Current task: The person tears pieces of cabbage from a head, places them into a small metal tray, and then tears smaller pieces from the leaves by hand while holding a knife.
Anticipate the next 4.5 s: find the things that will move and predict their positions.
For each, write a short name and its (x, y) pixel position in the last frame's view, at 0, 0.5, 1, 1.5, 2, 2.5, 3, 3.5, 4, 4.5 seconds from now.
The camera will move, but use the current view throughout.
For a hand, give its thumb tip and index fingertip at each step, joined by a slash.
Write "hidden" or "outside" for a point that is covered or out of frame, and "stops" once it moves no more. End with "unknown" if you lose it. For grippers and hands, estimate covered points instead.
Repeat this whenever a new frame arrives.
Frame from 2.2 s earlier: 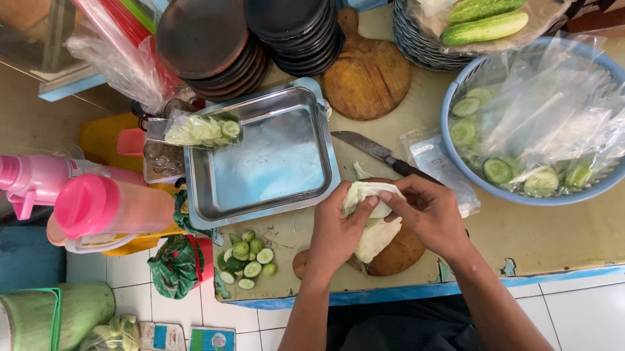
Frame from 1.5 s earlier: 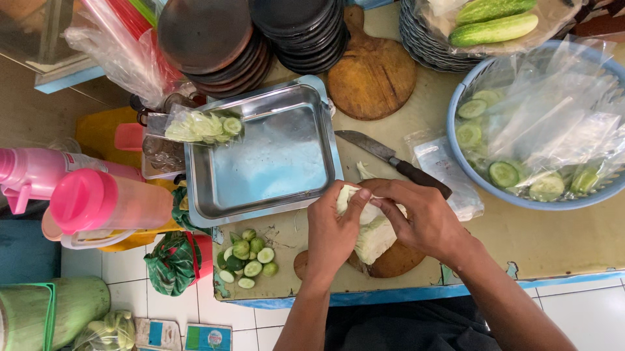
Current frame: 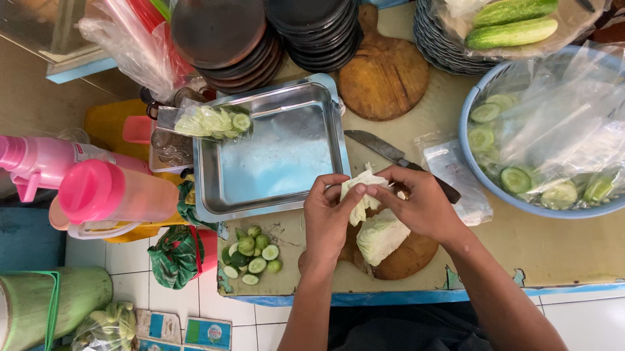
folded pale cabbage leaf: (360, 193) (364, 201) (358, 194) (356, 192) (359, 198) (360, 195) (364, 209) (405, 195) (529, 213) (551, 235)
left hand: (359, 187)/(351, 181) (353, 202)/(353, 196) (350, 195)/(352, 185) (357, 196)/(354, 183) (359, 198)/(351, 192) (367, 198)/(353, 194) (364, 200)/(359, 190) (414, 198)/(397, 190) (538, 206)/(533, 188) (551, 136)/(564, 122)
right hand: (370, 191)/(371, 185) (377, 190)/(374, 183) (373, 189)/(372, 176) (361, 200)/(361, 178) (366, 207)/(359, 190) (368, 209)/(364, 193) (370, 211)/(364, 200) (399, 204)/(404, 194) (517, 221)/(524, 212) (549, 239)/(558, 224)

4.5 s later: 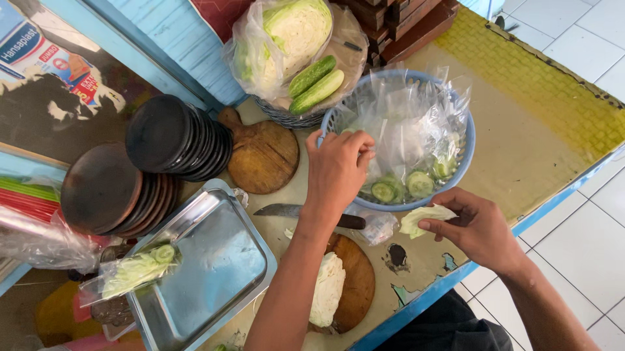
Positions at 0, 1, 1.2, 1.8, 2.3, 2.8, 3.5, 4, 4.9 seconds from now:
folded pale cabbage leaf: (425, 218) (396, 212) (391, 214) (354, 224) (347, 224) (310, 222) (305, 232) (310, 235) (313, 218)
small clear bag with cucumber slice: hidden (269, 205) (274, 215) (255, 230) (302, 239) (301, 240) (292, 242) (294, 235) (299, 233)
left hand: (370, 154)/(368, 143) (264, 194)/(262, 188) (255, 208)/(260, 209) (243, 221)/(240, 224) (301, 234)/(300, 232) (304, 238)/(302, 231) (291, 237)/(289, 230) (290, 231)/(289, 232) (296, 237)/(292, 233)
right hand: (423, 223)/(426, 206) (399, 219)/(393, 200) (394, 219)/(384, 205) (362, 227)/(362, 218) (352, 232)/(348, 224) (312, 228)/(312, 221) (307, 242)/(313, 221) (312, 244)/(310, 223) (312, 224)/(317, 206)

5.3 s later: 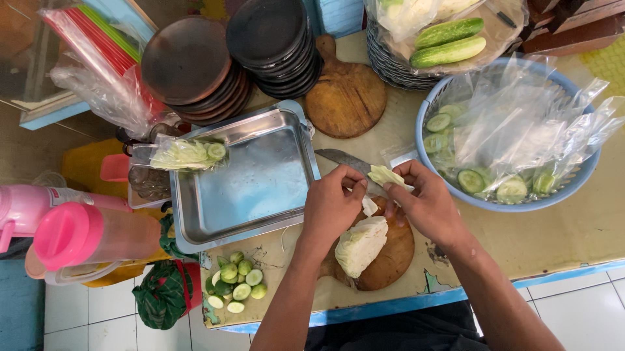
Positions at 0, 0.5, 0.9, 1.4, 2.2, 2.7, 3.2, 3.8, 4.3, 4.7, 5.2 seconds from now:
folded pale cabbage leaf: (386, 176) (384, 183) (388, 182) (384, 186) (380, 191) (378, 204) (378, 197) (363, 189) (355, 176) (359, 180) (345, 184)
small clear bag with cucumber slice: (371, 186) (368, 186) (372, 187) (370, 187) (372, 191) (372, 198) (377, 194) (360, 189) (343, 186) (343, 187) (337, 186)
left hand: (364, 183)/(361, 180) (364, 182)/(360, 180) (366, 181)/(362, 180) (364, 178)/(359, 178) (366, 180)/(359, 181) (369, 180)/(362, 180) (370, 185)/(370, 180) (355, 179)/(357, 172) (356, 193)/(347, 172) (354, 188)/(352, 170) (350, 197)/(333, 165)
right hand: (386, 186)/(388, 182) (379, 187)/(386, 174) (376, 185)/(385, 168) (378, 189)/(380, 176) (377, 188)/(383, 179) (377, 198)/(377, 186) (379, 182)/(391, 182) (370, 198)/(369, 183) (361, 180)/(366, 164) (363, 186)/(359, 167) (361, 184)/(347, 169)

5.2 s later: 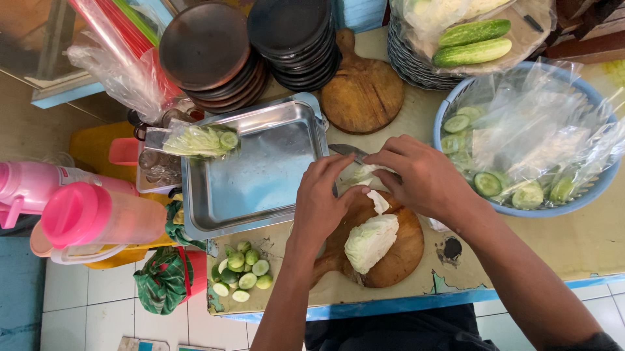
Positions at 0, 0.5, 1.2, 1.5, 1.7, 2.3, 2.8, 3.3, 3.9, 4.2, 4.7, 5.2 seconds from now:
folded pale cabbage leaf: (364, 176) (362, 178) (351, 176) (350, 180) (352, 182) (353, 183) (334, 174) (232, 159) (219, 139) (220, 138) (217, 137) (217, 128)
small clear bag with cucumber slice: (355, 177) (358, 180) (348, 180) (348, 182) (350, 182) (348, 181) (334, 175) (236, 162) (224, 140) (224, 138) (224, 137) (220, 129)
left hand: (367, 190)/(352, 157) (356, 179)/(355, 165) (343, 171)/(340, 158) (347, 172)/(344, 158) (348, 173)/(346, 160) (357, 177)/(344, 154) (338, 178)/(332, 175) (235, 156)/(220, 157) (216, 133)/(204, 146) (215, 133)/(201, 148) (241, 147)/(218, 163) (232, 140)/(210, 152)
right hand: (381, 177)/(368, 161) (371, 179)/(368, 163) (358, 176)/(358, 160) (363, 180)/(360, 169) (365, 184)/(357, 169) (362, 180)/(362, 172) (346, 185)/(350, 171) (308, 199)/(309, 173) (311, 200)/(312, 177) stops

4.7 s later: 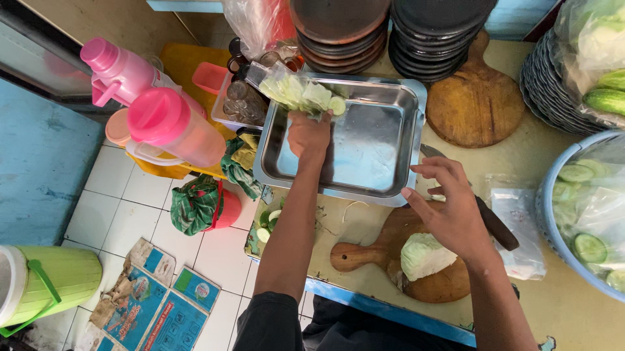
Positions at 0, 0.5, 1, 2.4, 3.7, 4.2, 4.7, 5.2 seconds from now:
cabbage wedge: (427, 256) (427, 256) (427, 256) (427, 256) (427, 256) (427, 256) (438, 247) (450, 245)
folded pale cabbage leaf: (317, 96) (321, 86) (323, 86) (304, 89) (341, 87) stops
small clear bag with cucumber slice: (323, 98) (323, 88) (324, 89) (308, 89) (344, 92) stops
left hand: (331, 114)/(303, 121) (325, 104)/(301, 108) (324, 104)/(302, 104) (323, 113)/(311, 119) (505, 203)/(501, 195) (526, 186)/(524, 179) (486, 245)/(462, 226) (475, 241)/(469, 225)
right hand: (404, 192)/(411, 169) (403, 193)/(409, 171) (401, 192)/(408, 170) (325, 117)/(325, 96) (532, 268)/(546, 254) (521, 261)/(539, 250) (524, 262)/(536, 256) (458, 258)/(491, 223)

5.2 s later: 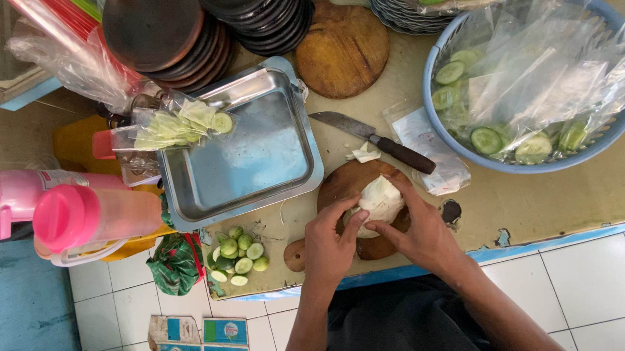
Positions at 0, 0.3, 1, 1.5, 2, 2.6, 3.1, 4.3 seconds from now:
whitish cabbage leaf: hidden hidden hidden hidden hidden (348, 191) (348, 185) (307, 190)
left hand: (367, 209)/(360, 194) (363, 208)/(350, 195) (358, 201)/(352, 193) (361, 203)/(352, 190) (355, 200)/(349, 196) (345, 201)/(339, 190) (350, 192)/(346, 173) (290, 185)/(297, 177)
right hand: (370, 226)/(386, 176) (367, 231)/(373, 180) (365, 232)/(368, 180) (366, 234)/(366, 185) (366, 236)/(362, 191) (363, 237)/(378, 201) (368, 232)/(364, 203) (358, 222)/(363, 174)

